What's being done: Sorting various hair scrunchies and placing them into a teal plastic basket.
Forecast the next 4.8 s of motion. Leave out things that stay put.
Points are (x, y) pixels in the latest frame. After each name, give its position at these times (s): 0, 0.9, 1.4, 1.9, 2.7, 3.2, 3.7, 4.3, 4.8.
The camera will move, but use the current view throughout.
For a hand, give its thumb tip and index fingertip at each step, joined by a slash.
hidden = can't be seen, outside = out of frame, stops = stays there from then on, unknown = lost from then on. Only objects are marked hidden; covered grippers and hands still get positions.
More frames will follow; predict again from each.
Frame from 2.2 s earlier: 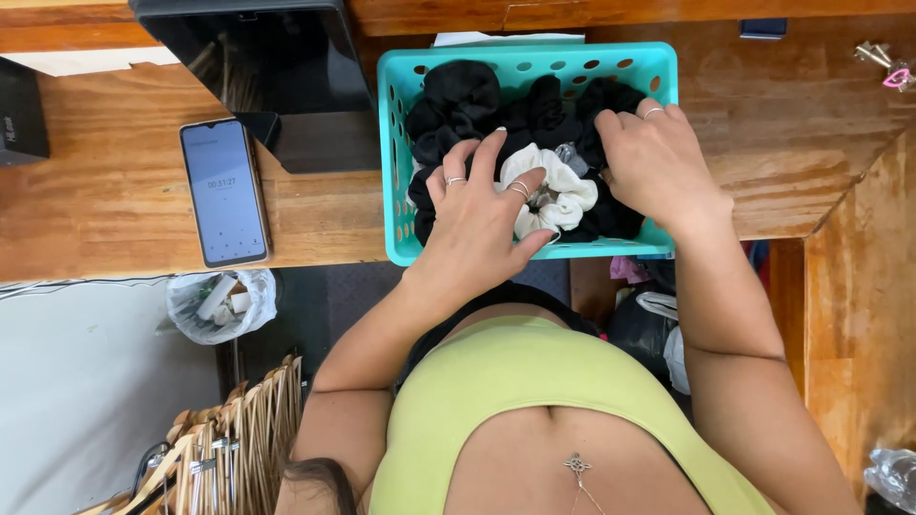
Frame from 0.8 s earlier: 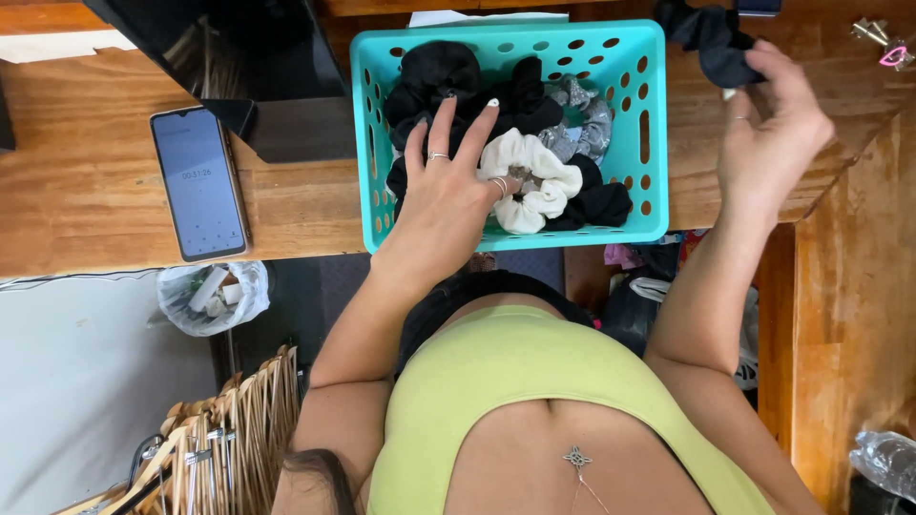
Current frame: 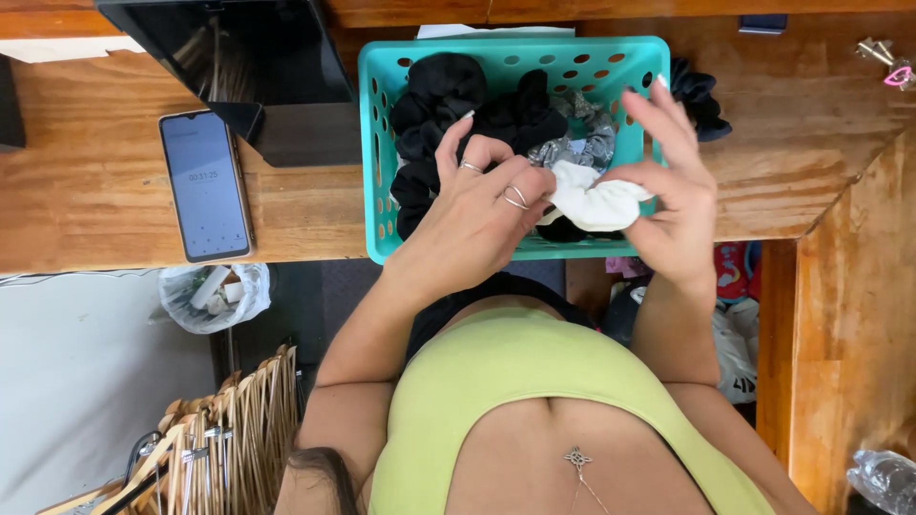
white scrunchie: (591, 197) (790, 94) (750, 151) (736, 166) stops
black fabric scrunchie: (414, 193) (409, 190) (407, 189) (471, 153) (555, 178) (588, 172) (722, 155) (683, 154) (683, 154)
beige patterned scrunchie: hidden (525, 191) (525, 191) (525, 191) (525, 191) (525, 191) (525, 191) (544, 189) (543, 190)
left hand: (542, 194)/(545, 187) (484, 201)/(487, 162) (443, 194)/(481, 159) (443, 155)/(445, 132) (484, 194)/(505, 101) (502, 194)/(527, 144) (478, 201)/(486, 194) (501, 182)/(492, 178) (521, 220)/(498, 172)
right hand: (615, 190)/(594, 182) (798, 110)/(827, 100) (716, 179)/(713, 166) (674, 144)/(751, 86) (598, 180)/(621, 139) (648, 170)/(677, 140) (757, 148)/(764, 114) (712, 135)/(726, 98) (594, 188)/(612, 178)

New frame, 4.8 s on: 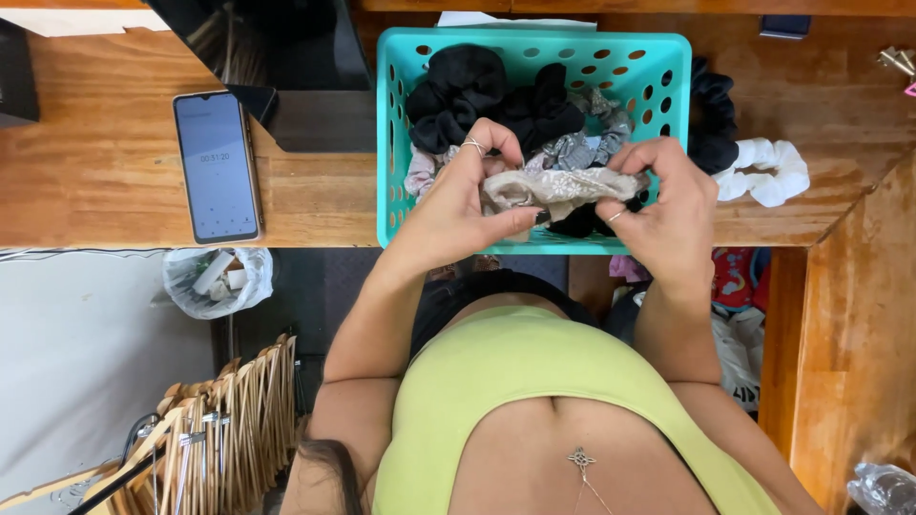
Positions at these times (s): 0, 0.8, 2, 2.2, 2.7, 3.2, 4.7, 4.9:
beige patterned scrunchie: (561, 187) (590, 174) (772, 78) stops
pink patterned scrunchie: (422, 172) (422, 172) (538, 143) (565, 159) (603, 178) (707, 155) (808, 119) (808, 119)
large black scrunchie: (540, 109) (540, 109) (540, 109) (540, 109) (540, 109) (540, 109) (572, 184) (577, 173)
left hand: (538, 216)/(518, 167) (540, 201)/(539, 144) (505, 169)/(513, 166) (543, 172)/(562, 164) (489, 168)/(469, 182) (555, 214)/(563, 135) (500, 223)/(544, 155) (492, 223)/(511, 142)
right hand: (611, 189)/(630, 179) (624, 183)/(648, 162) (583, 188)/(606, 120) (548, 207)/(568, 142) (700, 143)/(707, 131) (738, 154)/(753, 130) (635, 143)/(655, 140) (672, 122)/(707, 135)

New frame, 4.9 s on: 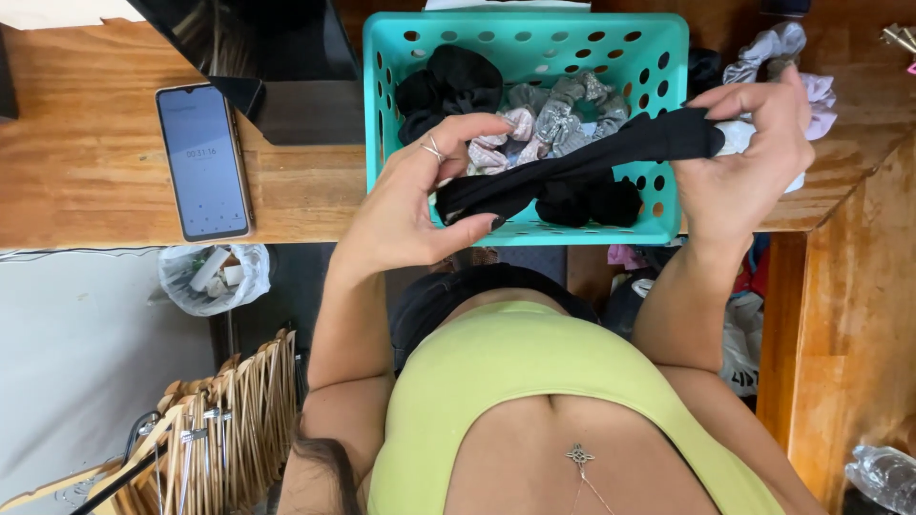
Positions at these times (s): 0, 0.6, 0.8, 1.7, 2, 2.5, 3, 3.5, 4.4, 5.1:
large black scrunchie: (578, 164) (758, 100) (781, 66) (762, 84) (762, 84) (762, 84) (762, 84) (762, 84) hidden hidden
black puffy scrunchie: (448, 90) (448, 90) (448, 90) (556, 183) (561, 176) (578, 168) (560, 155) (649, 102) (735, 76) (735, 76)
black matte scrunchie: (588, 202) (588, 202) (588, 202) (588, 202) (588, 202) (588, 202) (588, 202) (605, 189) (599, 129) (560, 149)
left hand: (490, 217)/(509, 133) (498, 171)/(498, 122) (490, 190)/(502, 142) (514, 180)/(520, 140) (520, 190)/(542, 125) (461, 149)/(451, 54) (524, 181)/(520, 133) (553, 191)/(574, 187) (562, 129)/(554, 112) (522, 119)/(511, 126)
right hand: (675, 108)/(712, 120) (841, 108)/(867, 116) (810, 107)/(848, 95) (581, 201)/(633, 74) (613, 180)/(604, 156) (743, 134)/(686, 120) (604, 160)/(617, 129) (673, 138)/(707, 90) (744, 103)/(747, 81) (581, 162)/(632, 125)

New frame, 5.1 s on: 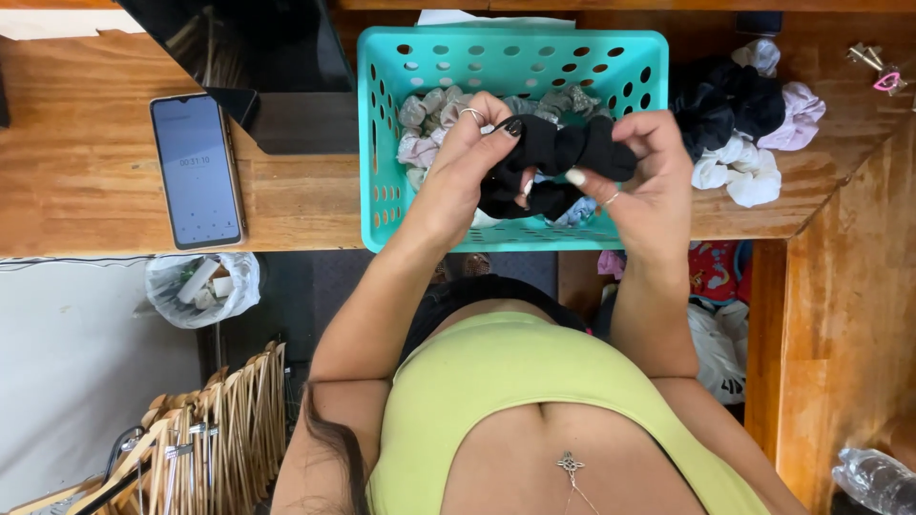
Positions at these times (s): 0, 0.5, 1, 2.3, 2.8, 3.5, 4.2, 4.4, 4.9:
black matte scrunchie: (551, 162) (564, 175) (568, 185) (733, 100) stops
cream scrunchie: (439, 186) (439, 186) hidden hidden (555, 163) (563, 161) (759, 85) (719, 105) (685, 111)
pink patterned scrunchie: (491, 151) (491, 151) (491, 151) (491, 151) (491, 151) (491, 151) (491, 151) (491, 151) (495, 178)
left hand: (515, 132)/(504, 139) (451, 141)/(482, 129) (429, 159)/(424, 153) (472, 164)/(455, 175) (503, 169)/(541, 133) (455, 156)/(470, 118) (462, 184)/(465, 209) (476, 172)/(476, 185) (462, 160)/(469, 165)
right hand: (572, 174)/(619, 139) (715, 145)/(714, 137) (745, 188)/(743, 167) (720, 97)/(726, 85) (582, 183)/(585, 125) (637, 164)/(643, 130) (768, 106)/(803, 113) (744, 109)/(749, 123) (731, 114)/(738, 100)

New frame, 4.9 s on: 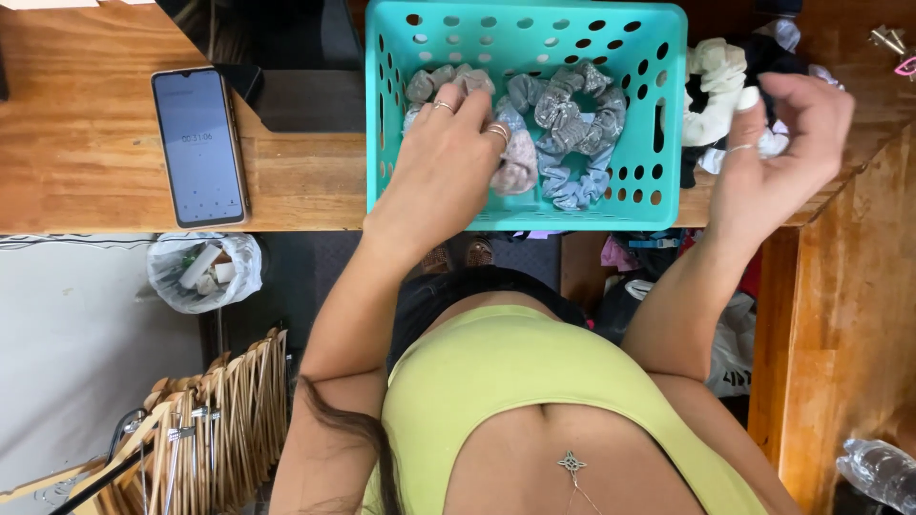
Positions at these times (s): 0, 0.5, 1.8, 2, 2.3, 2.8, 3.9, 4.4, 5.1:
pink patterned scrunchie: (512, 157) (540, 164) (556, 148) (562, 159) (584, 172) (782, 68) (839, 164) stops
pink patterned scrunchie: (418, 128) (418, 128) hidden hidden hidden (452, 89) (579, 153) (569, 147) (656, 118)
beige floral scrunchie: (445, 82) (445, 82) (445, 82) (445, 82) (445, 82) (445, 82) (445, 82) (445, 82) (445, 121)
left hand: (472, 145)/(479, 150) (515, 124)/(512, 120) (486, 144)/(504, 79) (445, 156)/(448, 159) (454, 148)/(459, 158) (453, 130)/(446, 107) (558, 157)/(569, 107) (459, 152)/(445, 51) (475, 162)/(476, 149)
right hand: (754, 97)/(760, 83) (563, 160)/(576, 115) (592, 172)/(596, 133) (594, 167)/(602, 131) (599, 167)/(615, 123) (804, 103)/(857, 91) (588, 167)/(662, 66) (688, 121)/(767, 64) (694, 121)/(721, 119)

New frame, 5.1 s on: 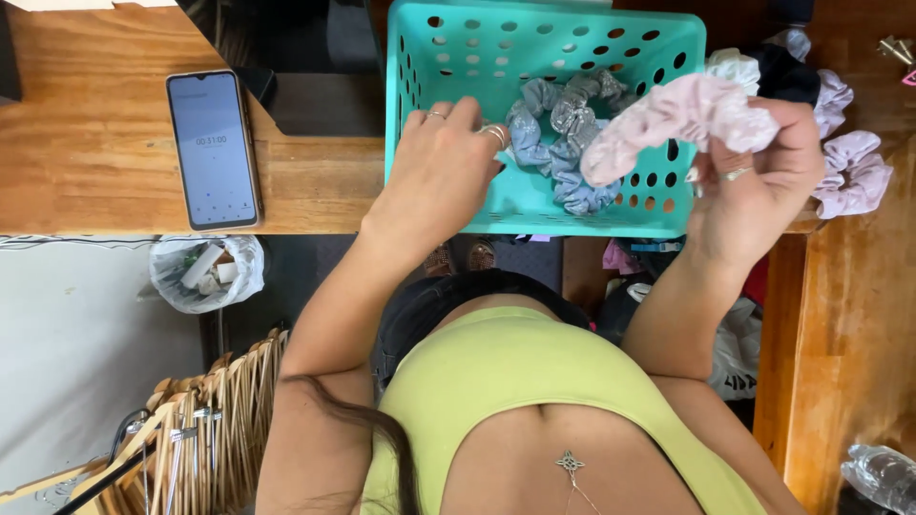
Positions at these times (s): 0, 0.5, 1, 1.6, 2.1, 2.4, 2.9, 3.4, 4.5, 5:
pink patterned scrunchie: (676, 120) (914, 166) (840, 140) (860, 143) stops
beige floral scrunchie: (458, 123) (457, 134) (481, 127) (590, 153) (563, 174) (576, 163) (894, 92) (848, 93) (831, 107) (831, 107)
gray floral scrunchie: (588, 107) (588, 107) (588, 107) (588, 107) (588, 107) (588, 107) (588, 107) (605, 109) (575, 147) (571, 159)
left hand: (490, 163)/(491, 149) (453, 178)/(454, 196) (504, 161)/(466, 138) (544, 160)/(558, 111) (416, 101)/(455, 97) (446, 100)/(471, 91) (553, 173)/(555, 144) (538, 163)/(526, 176) (493, 163)/(519, 98) (474, 169)/(482, 72)
right hand: (715, 124)/(742, 122) outside (844, 158)/(898, 125) (628, 157)/(653, 103) (734, 156)/(721, 127) (711, 153)/(719, 134) (896, 137)/outside (800, 139)/(813, 96) (697, 140)/(690, 103) (724, 152)/(710, 118)

